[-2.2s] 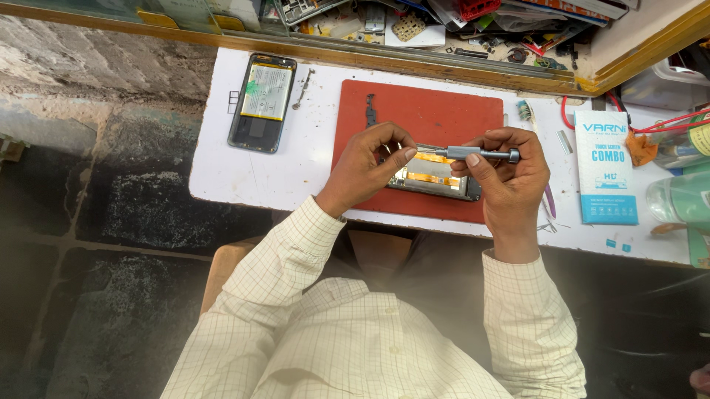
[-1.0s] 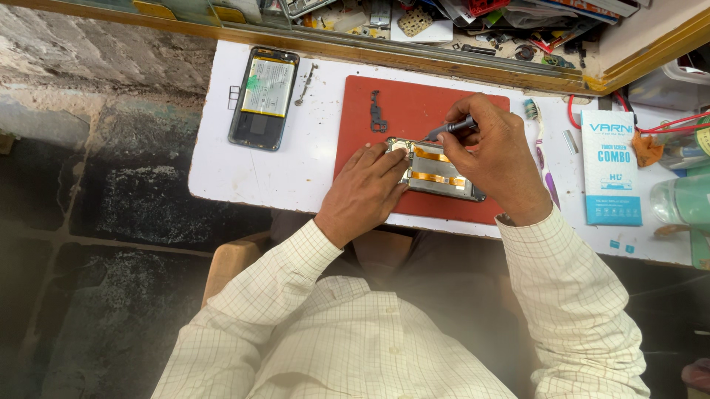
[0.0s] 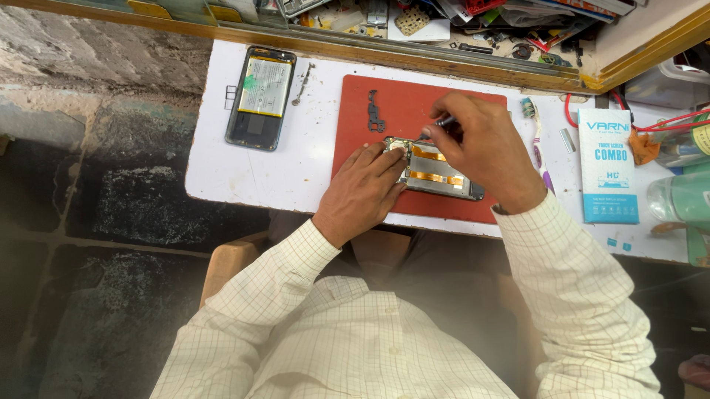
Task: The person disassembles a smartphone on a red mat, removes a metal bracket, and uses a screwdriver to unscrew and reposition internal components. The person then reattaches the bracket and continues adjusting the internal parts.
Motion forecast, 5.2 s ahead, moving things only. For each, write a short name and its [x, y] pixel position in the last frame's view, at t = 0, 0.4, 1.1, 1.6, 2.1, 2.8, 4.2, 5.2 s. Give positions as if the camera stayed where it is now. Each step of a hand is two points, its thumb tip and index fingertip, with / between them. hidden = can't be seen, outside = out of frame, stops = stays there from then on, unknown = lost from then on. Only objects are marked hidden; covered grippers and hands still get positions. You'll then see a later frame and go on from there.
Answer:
right hand: [427, 129]/[436, 113] [415, 144]/[415, 111] [412, 123]/[440, 85] [426, 139]/[445, 102] [422, 139]/[442, 103] [427, 125]/[438, 89] [415, 134]/[437, 96] [426, 127]/[451, 90]

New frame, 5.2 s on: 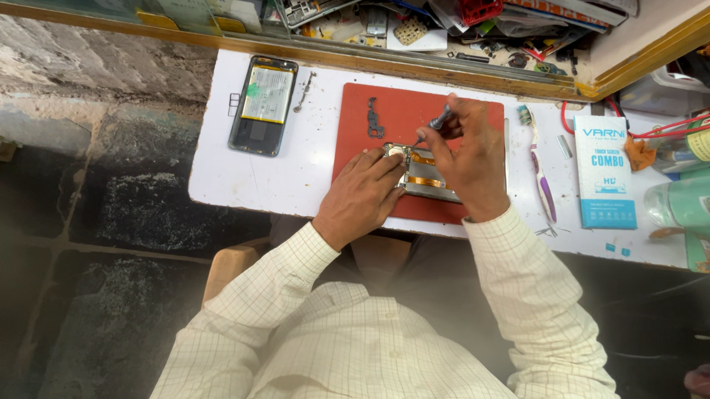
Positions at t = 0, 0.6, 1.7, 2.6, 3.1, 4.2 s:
grey precision screwdriver: [434, 125] [429, 125] [538, 149] [526, 155] [530, 150] [541, 150]
thin silver metal bracket: [305, 91] [305, 91] [305, 91] [305, 91] [308, 83] [319, 96]
left hand: [402, 191]/[404, 168] [402, 190]/[404, 167] [374, 146]/[373, 124] [378, 137]/[375, 96] [303, 105]/[298, 105] [302, 106]/[296, 105]
right hand: [426, 132]/[450, 96] [414, 139]/[443, 105] [533, 146]/[581, 146] [518, 159]/[533, 152] [519, 159]/[532, 153] [527, 157]/[535, 150]

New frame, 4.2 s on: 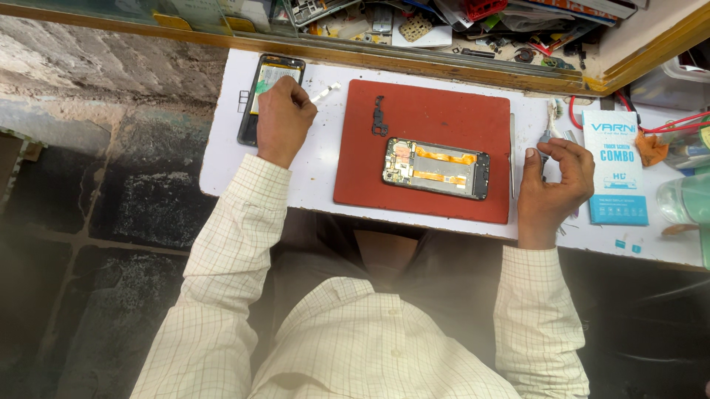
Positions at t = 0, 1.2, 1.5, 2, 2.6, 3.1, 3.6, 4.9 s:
thin silver metal bracket: [323, 94] [387, 119] [409, 159] stops
left hand: [308, 104]/[302, 103] [366, 139]/[366, 136] [409, 175]/[406, 175] [407, 191]/[407, 177] [405, 190]/[412, 171] [405, 188]/[413, 173] [408, 185]/[412, 175] [396, 160]/[411, 153]
right hand: [531, 155]/[539, 148] [423, 137]/[426, 121] [422, 139]/[423, 127] [421, 135]/[421, 134] [419, 137]/[419, 137] [417, 141]/[417, 136] [422, 141]/[421, 139] [408, 179]/[410, 174]

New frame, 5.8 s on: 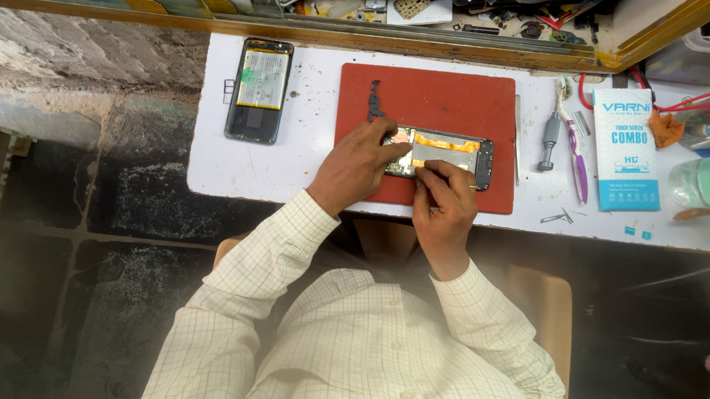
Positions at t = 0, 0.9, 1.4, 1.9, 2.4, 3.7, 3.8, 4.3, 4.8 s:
left hand: [386, 155]/[406, 146] [396, 160]/[400, 122] [400, 181]/[398, 120] [413, 143]/[413, 127] [414, 143]/[411, 126] [414, 143]/[411, 127] [414, 142]/[411, 126] [409, 139]/[417, 120] [406, 138]/[414, 119]
right hand: [421, 180]/[418, 169] [412, 184]/[409, 168] [406, 178]/[411, 168] [409, 177]/[412, 170] [410, 177]/[413, 170] [408, 176]/[414, 171] [408, 177]/[414, 172] [430, 157]/[438, 154] [431, 122]/[435, 124]

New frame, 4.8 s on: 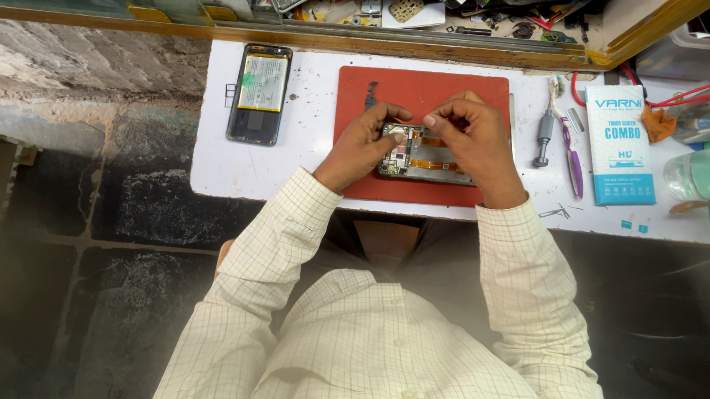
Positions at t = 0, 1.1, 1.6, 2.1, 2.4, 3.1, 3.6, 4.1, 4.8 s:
thin silver metal bracket: [412, 142] [408, 144] [407, 148] [407, 149] [408, 149] [435, 155] [481, 181] [476, 177] [430, 148]
left hand: [402, 137]/[410, 118] [410, 150]/[410, 122] [408, 143]/[409, 125] [406, 142]/[409, 124] [406, 141]/[410, 124] [402, 139]/[408, 121] [403, 136]/[408, 113] [403, 135]/[408, 113] [412, 138]/[409, 139]
right hand: [427, 120]/[430, 122] [400, 180]/[406, 162] [403, 178]/[404, 166] [403, 177]/[403, 165] [405, 176]/[407, 166] [455, 162]/[458, 160] [513, 169]/[517, 166] [494, 174]/[501, 166] [448, 148]/[450, 147]

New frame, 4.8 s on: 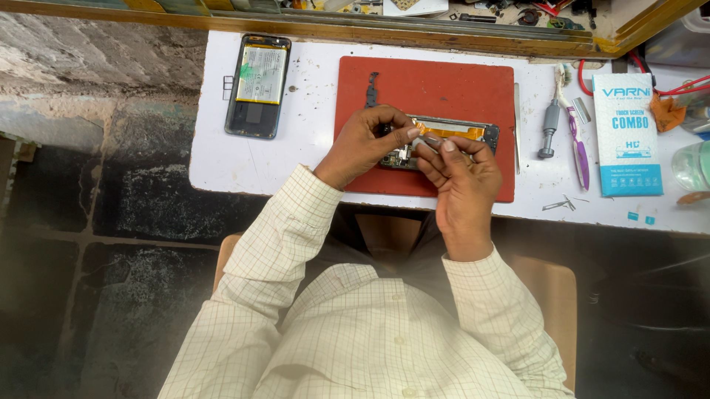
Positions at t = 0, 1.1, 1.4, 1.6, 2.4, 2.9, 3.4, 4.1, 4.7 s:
thin silver metal bracket: [433, 143] [430, 148] [441, 139] [441, 137] [417, 145] [416, 148] stops
left hand: [414, 132]/[411, 133] [418, 143]/[410, 139] [409, 144]/[412, 111] [411, 144]/[414, 128] [409, 131]/[407, 128] [411, 133]/[412, 114] stops
right hand: [451, 143]/[453, 141] [444, 162]/[448, 151] [464, 153]/[465, 144] [461, 155]/[464, 144] [417, 172]/[422, 162] [412, 172]/[418, 169] [405, 172]/[409, 169] stops

